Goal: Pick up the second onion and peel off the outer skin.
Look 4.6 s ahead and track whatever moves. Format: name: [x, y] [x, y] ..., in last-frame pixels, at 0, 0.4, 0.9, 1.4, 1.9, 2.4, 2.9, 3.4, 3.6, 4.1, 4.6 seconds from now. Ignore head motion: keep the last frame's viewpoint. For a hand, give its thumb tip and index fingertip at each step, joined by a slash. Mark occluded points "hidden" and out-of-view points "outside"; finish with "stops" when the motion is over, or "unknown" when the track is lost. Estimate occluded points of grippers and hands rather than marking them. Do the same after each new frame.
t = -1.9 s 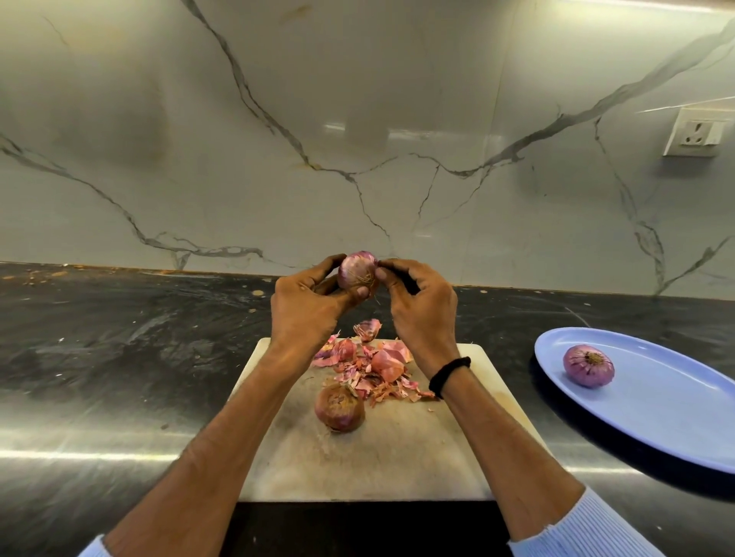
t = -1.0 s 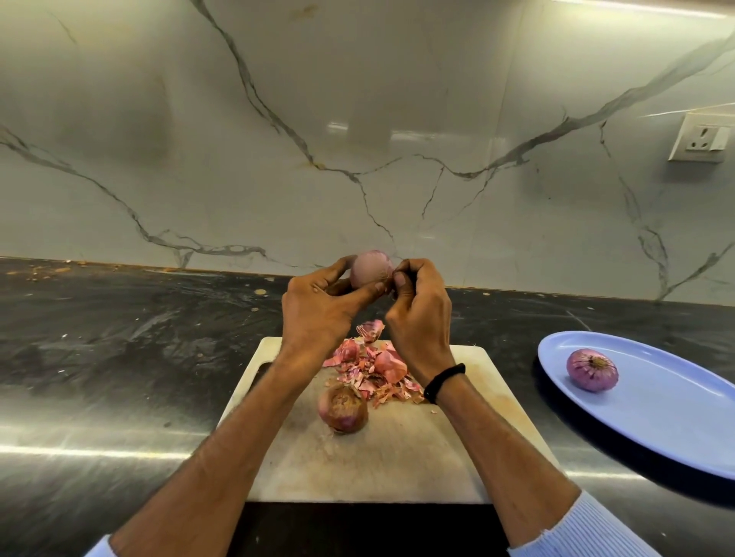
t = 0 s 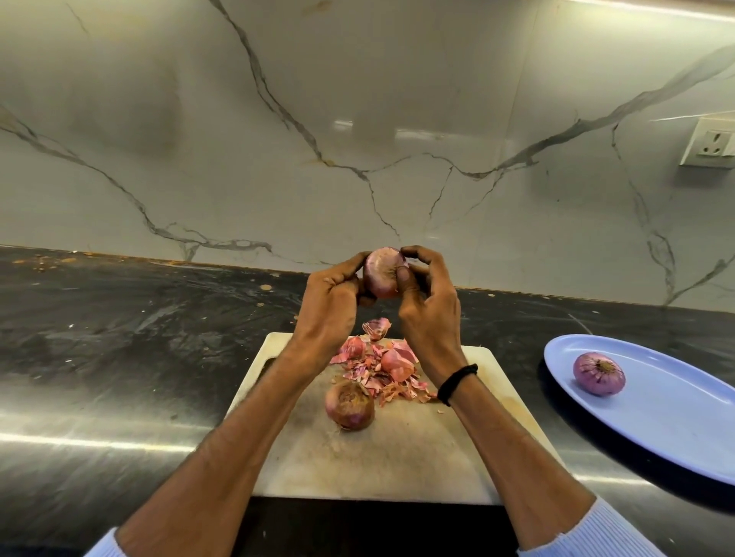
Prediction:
left hand: [359, 274]/[383, 249] [343, 266]/[355, 277] [355, 268]/[360, 279] [370, 271]/[370, 249] [383, 286]/[381, 254] [384, 288]/[383, 255] [389, 296]/[383, 257] [379, 285]/[375, 252] [382, 284]/[377, 252] [382, 286]/[380, 256] [383, 286]/[381, 258]
right hand: [399, 270]/[405, 249] [393, 275]/[398, 251] [402, 272]/[407, 248] [398, 270]/[400, 253] [405, 269]/[405, 263] [405, 270]/[412, 257] [407, 273]/[408, 262] [402, 275]/[400, 263] [402, 268]/[402, 256] stops

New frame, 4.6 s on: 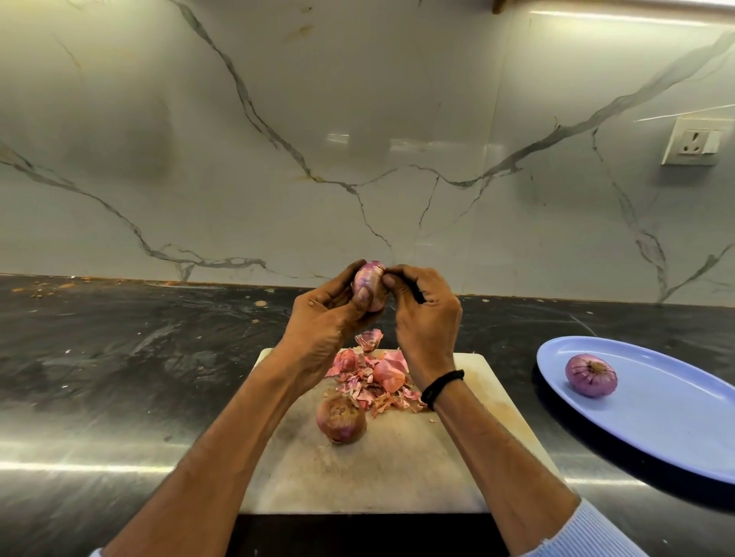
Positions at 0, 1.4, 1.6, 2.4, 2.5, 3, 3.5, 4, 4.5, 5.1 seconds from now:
red onion: [370, 284] [366, 285] [366, 285] [367, 283] [367, 281] [361, 277] stops
left hand: [368, 299]/[367, 271] [370, 304]/[362, 265] [370, 307]/[362, 264] [373, 303]/[359, 268] [374, 304]/[361, 265] [353, 291]/[345, 247] [359, 294]/[348, 254] [359, 292]/[350, 256] [363, 289]/[344, 245] [359, 285]/[348, 257]
right hand: [390, 277]/[392, 267] [391, 282]/[390, 271] [393, 283]/[388, 271] [385, 279]/[387, 271] [388, 280]/[390, 276] [376, 282]/[383, 267] [382, 287]/[379, 278] [386, 283]/[383, 274] [377, 283]/[386, 257] [362, 297]/[376, 266]

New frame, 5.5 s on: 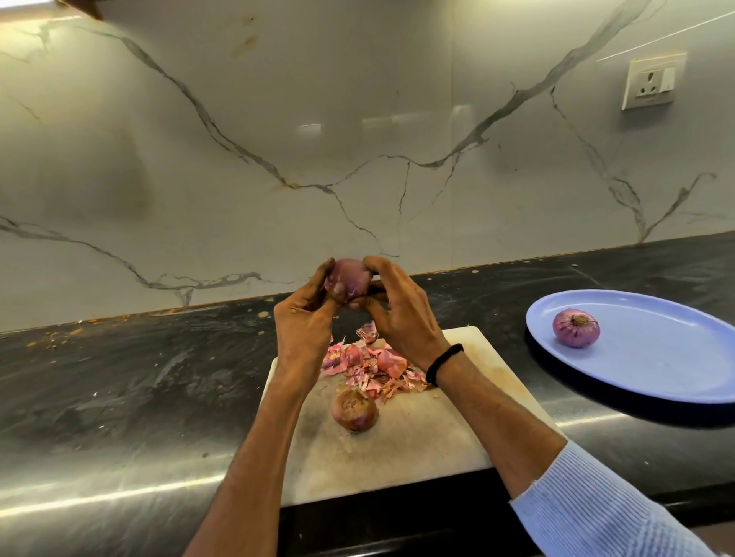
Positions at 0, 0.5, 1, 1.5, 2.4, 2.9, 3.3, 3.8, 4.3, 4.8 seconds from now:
right hand: [356, 296]/[361, 265] [359, 293]/[364, 284] [349, 296]/[363, 261] [355, 295]/[364, 279] [370, 278]/[369, 261] [375, 284]/[371, 277] [352, 300]/[365, 267] [356, 296]/[365, 285] [354, 296]/[359, 273] [360, 292]/[360, 276]

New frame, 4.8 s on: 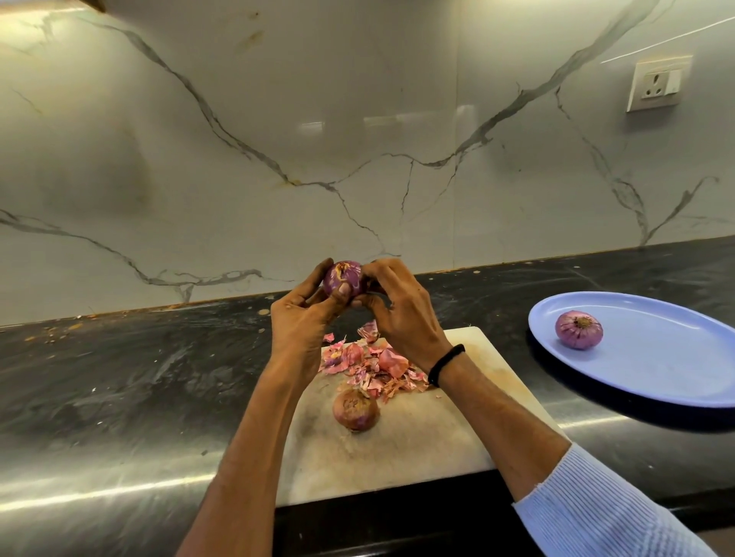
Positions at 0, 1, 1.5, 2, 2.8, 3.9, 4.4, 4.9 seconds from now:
left hand: [348, 292]/[332, 267] [320, 274]/[333, 281] [329, 272]/[348, 287] [328, 271]/[350, 285] [325, 271]/[346, 285] [316, 270]/[335, 282] [318, 270]/[336, 282] [332, 277]/[340, 275]
right hand: [362, 291]/[363, 275] [365, 292]/[369, 265] [367, 289]/[371, 263] [361, 289]/[371, 267] [365, 282]/[367, 265] [377, 279]/[375, 274] [373, 284]/[372, 264] [352, 298]/[365, 263]

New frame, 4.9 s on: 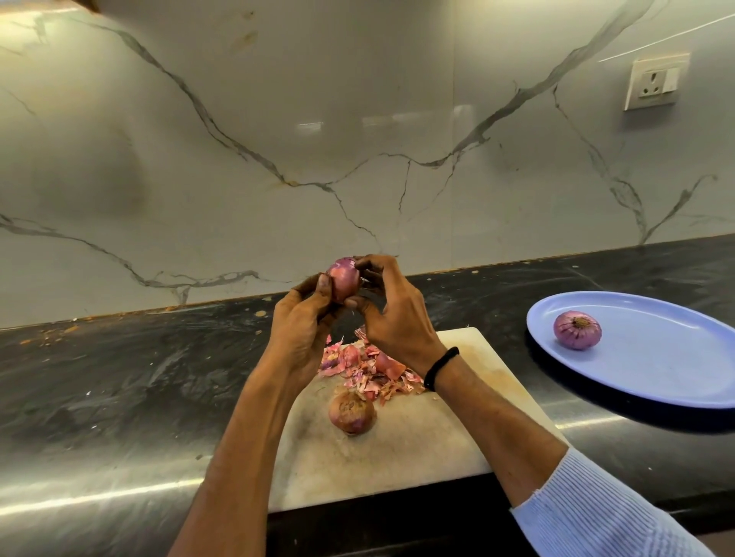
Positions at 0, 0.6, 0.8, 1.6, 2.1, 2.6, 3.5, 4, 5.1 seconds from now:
left hand: [328, 278]/[335, 276] [334, 284]/[342, 272] [333, 284]/[341, 273] [334, 288]/[334, 267] [336, 296]/[332, 271] [337, 295]/[330, 271] [341, 295]/[328, 270] [340, 293]/[325, 268] [332, 286]/[323, 273]

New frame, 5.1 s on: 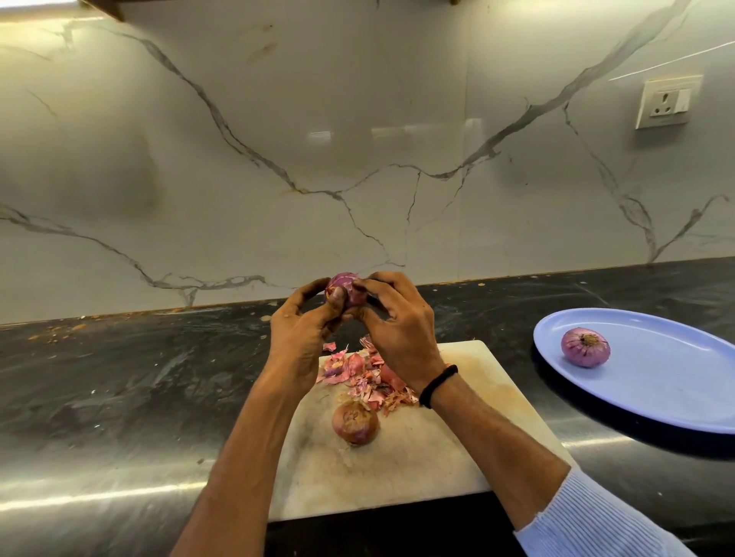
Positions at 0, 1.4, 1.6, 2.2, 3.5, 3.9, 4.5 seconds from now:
left hand: [341, 294]/[331, 281] [336, 285]/[344, 295] [336, 287]/[341, 292] [334, 282]/[337, 294] [325, 282]/[342, 294] [325, 282]/[334, 292] [330, 287]/[336, 294]
right hand: [357, 305]/[363, 282] [351, 314]/[353, 280] [350, 312]/[354, 284] [357, 310]/[355, 284] [366, 304]/[366, 296] [366, 298]/[363, 268] [370, 299]/[364, 291]

